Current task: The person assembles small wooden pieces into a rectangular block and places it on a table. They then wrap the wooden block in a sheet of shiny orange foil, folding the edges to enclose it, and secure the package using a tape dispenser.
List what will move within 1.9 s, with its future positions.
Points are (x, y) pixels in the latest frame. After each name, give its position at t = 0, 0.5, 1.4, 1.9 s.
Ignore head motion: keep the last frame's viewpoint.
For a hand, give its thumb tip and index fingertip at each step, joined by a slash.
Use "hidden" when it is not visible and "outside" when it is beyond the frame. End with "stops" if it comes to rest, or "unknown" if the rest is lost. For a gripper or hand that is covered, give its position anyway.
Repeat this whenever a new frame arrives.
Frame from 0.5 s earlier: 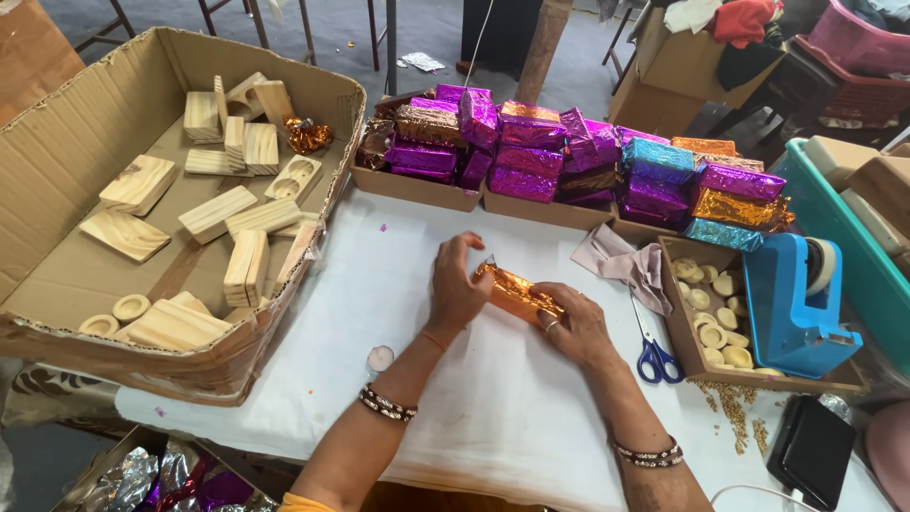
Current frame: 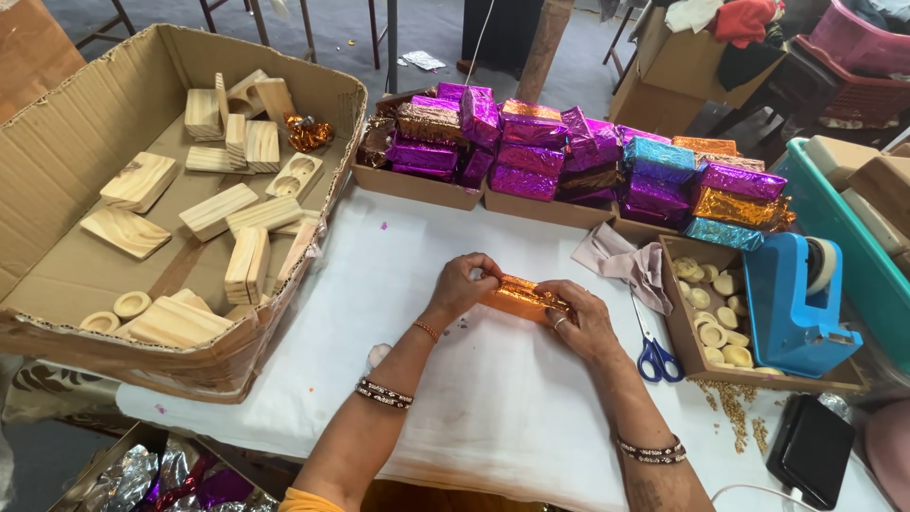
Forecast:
left hand: (494, 280)/(497, 279) (512, 295)/(519, 262) (518, 303)/(513, 297) (518, 303)/(510, 299)
right hand: (554, 315)/(540, 289) (556, 314)/(541, 292) (545, 306)/(542, 292) (579, 292)/(579, 276)

